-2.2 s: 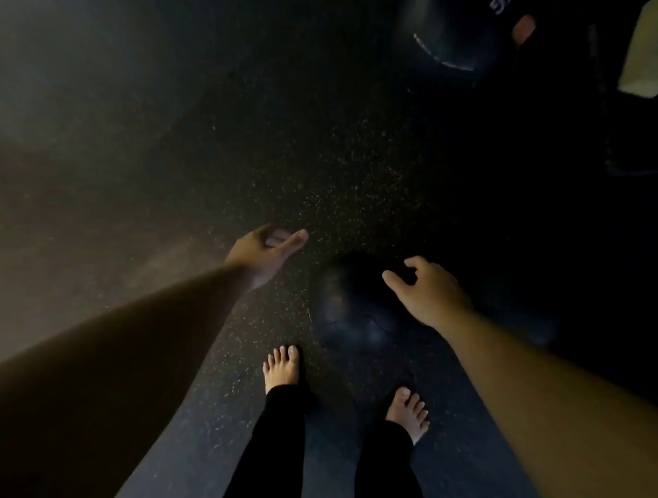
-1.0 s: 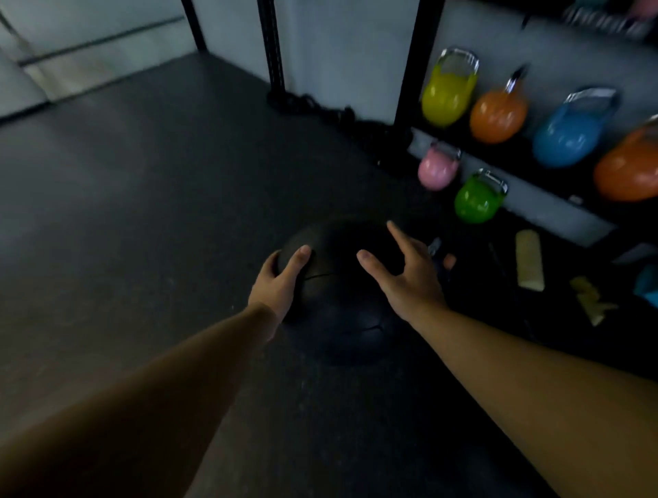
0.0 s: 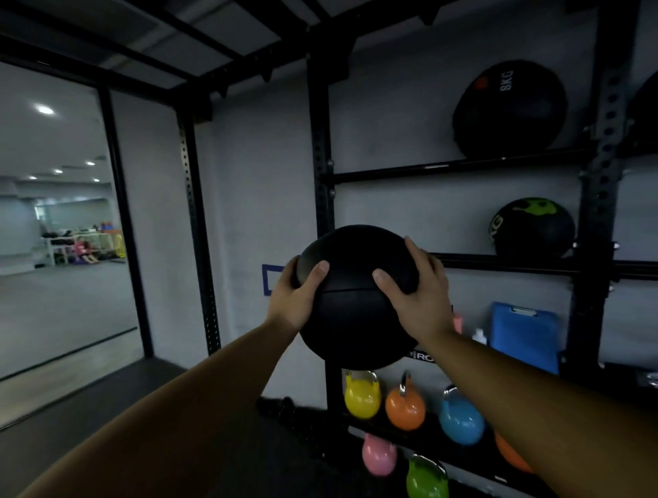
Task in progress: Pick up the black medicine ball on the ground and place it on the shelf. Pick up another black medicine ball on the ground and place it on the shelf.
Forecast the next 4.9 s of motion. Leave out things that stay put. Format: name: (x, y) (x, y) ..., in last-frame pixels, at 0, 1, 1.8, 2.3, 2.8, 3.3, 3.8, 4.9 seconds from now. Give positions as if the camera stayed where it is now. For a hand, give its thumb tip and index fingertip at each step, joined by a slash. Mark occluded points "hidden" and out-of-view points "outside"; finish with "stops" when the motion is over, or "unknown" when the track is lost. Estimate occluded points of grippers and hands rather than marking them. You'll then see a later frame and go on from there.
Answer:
small black medicine ball: (358, 297) (338, 230) (345, 214) (359, 235) stops
left hand: (327, 261)/(317, 255) (313, 211)/(313, 209) (321, 198)/(324, 194) (343, 220)/(342, 210) (349, 226)/(347, 214) (348, 270)/(346, 268) (353, 305)/(353, 301) (345, 411)/(347, 403)
right hand: (380, 270)/(408, 234) (335, 214)/(358, 196) (337, 202)/(357, 188) (355, 215)/(367, 209) (364, 217)/(374, 213) (375, 266)/(386, 260) (396, 301)/(407, 298) (379, 433)/(397, 434)

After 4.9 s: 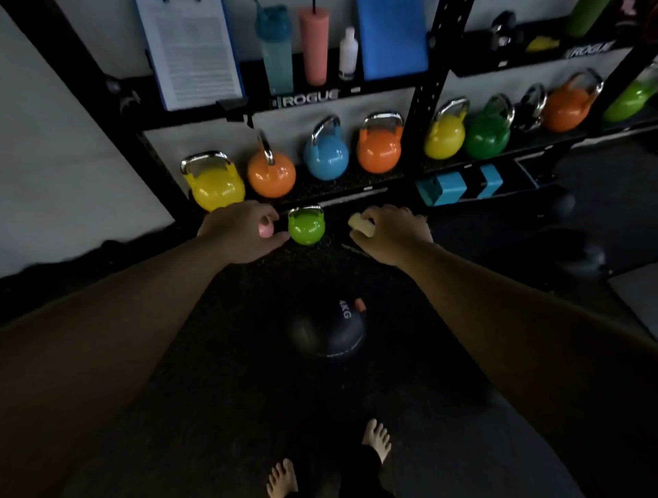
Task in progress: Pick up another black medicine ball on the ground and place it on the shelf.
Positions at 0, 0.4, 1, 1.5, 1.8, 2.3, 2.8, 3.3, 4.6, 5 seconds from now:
black 4KG medicine ball with orange tab: (329, 321) (329, 321) (329, 321) (329, 321) (326, 321) (326, 322) (317, 300) (294, 157) outside outside
left hand: (292, 238)/(280, 223) (317, 290)/(304, 279) (313, 309)/(301, 294) (309, 307)/(299, 292) (306, 307)/(289, 297) (296, 299)/(295, 312) (290, 270)/(286, 276) (244, 113)/(243, 128) outside outside
right hand: (352, 233)/(363, 218) (353, 287)/(360, 274) (335, 308)/(345, 293) (336, 302)/(347, 288) (337, 304)/(351, 291) (336, 303)/(351, 290) (334, 281)/(349, 270) (329, 127)/(343, 108) outside outside

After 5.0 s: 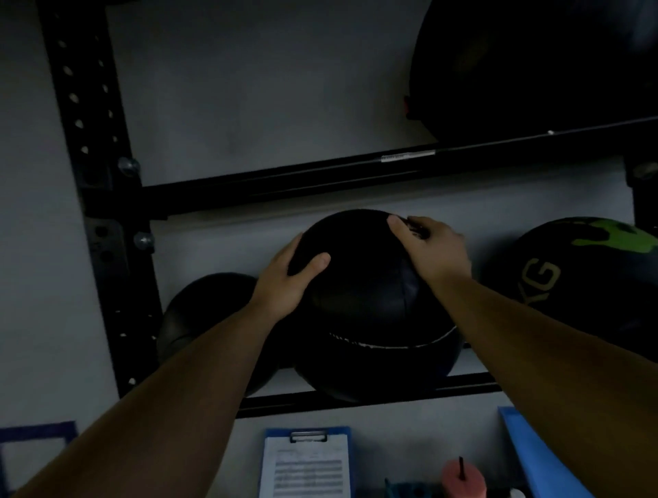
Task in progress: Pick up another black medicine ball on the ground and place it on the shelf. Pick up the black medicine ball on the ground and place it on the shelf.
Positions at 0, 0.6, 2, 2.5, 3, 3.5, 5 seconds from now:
black 4KG medicine ball with orange tab: (372, 306) (358, 293) stops
left hand: (328, 250)/(317, 227) (400, 348)/(365, 317) unknown
right hand: (396, 216)/(408, 217) (523, 291)/(522, 273) unknown

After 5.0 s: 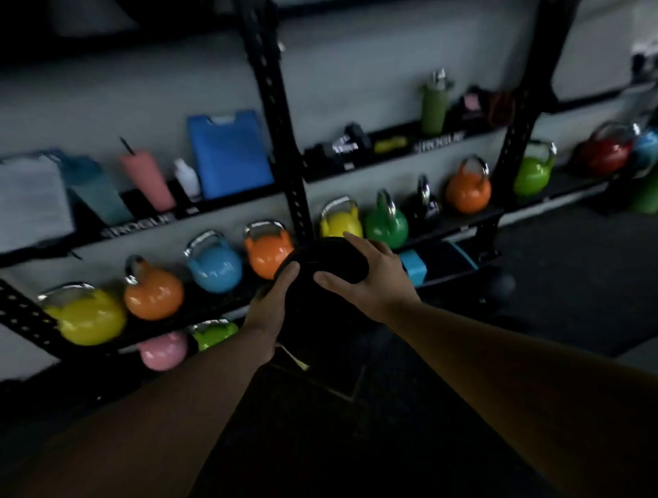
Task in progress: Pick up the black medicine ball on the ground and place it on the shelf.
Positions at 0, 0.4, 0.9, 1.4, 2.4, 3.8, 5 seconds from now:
small black medicine ball: (329, 300) outside hidden hidden outside hidden hidden
left hand: (294, 254)/(294, 274) outside unknown
right hand: (311, 264)/(339, 221) outside unknown

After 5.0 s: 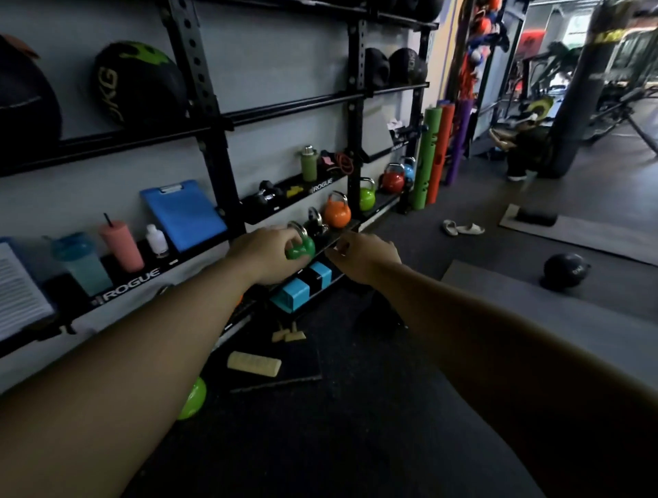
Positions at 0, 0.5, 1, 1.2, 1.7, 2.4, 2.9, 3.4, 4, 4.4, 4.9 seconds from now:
black 2KG medicine ball with purple tab: (385, 308) (385, 308) (385, 308) (385, 308) (385, 308) (385, 308) (398, 308) (397, 306) (379, 211) (371, 112) (339, 60)
left hand: (318, 258)/(305, 247) (437, 268)/(422, 260) (446, 240)/(435, 237) (440, 230)/(431, 229) (419, 218)/(411, 219) (394, 270)/(386, 272) (387, 275)/(376, 289) (380, 277)/(375, 294) (370, 185)/(354, 196) (366, 87)/(349, 93) (339, 31)/(320, 32)
right hand: (330, 250)/(343, 254) (443, 259)/(445, 264) (455, 238)/(458, 242) (442, 229)/(446, 231) (431, 215)/(434, 218) (408, 265)/(411, 268) (396, 275)/(399, 280) (396, 274)/(401, 278) (391, 186)/(389, 184) (389, 92)/(382, 85) (356, 45)/(350, 33)

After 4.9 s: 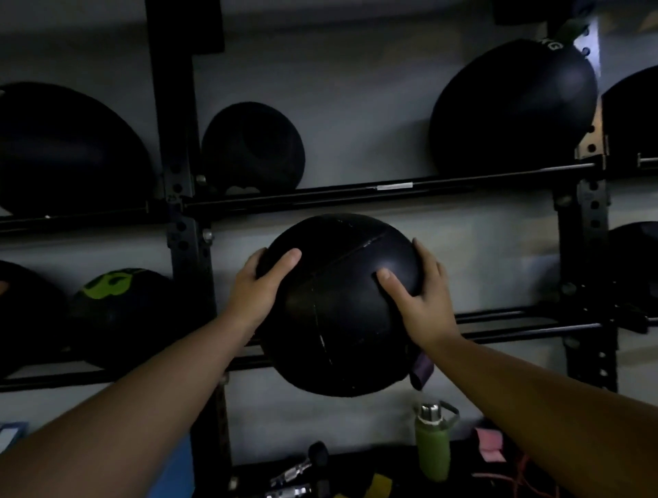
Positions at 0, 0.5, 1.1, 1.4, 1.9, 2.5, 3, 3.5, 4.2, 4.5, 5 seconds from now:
black 2KG medicine ball with purple tab: (341, 305) (272, 297) (270, 301) (270, 301) (270, 301) hidden hidden hidden hidden hidden hidden
left hand: (300, 251)/(294, 249) (265, 288)/(249, 258) (309, 331)/(304, 312) (452, 416)/(436, 395) outside outside outside outside outside outside outside
right hand: (381, 274)/(411, 237) (288, 262)/(303, 256) (342, 324)/(357, 298) (509, 422)/(520, 393) outside outside outside outside outside outside outside

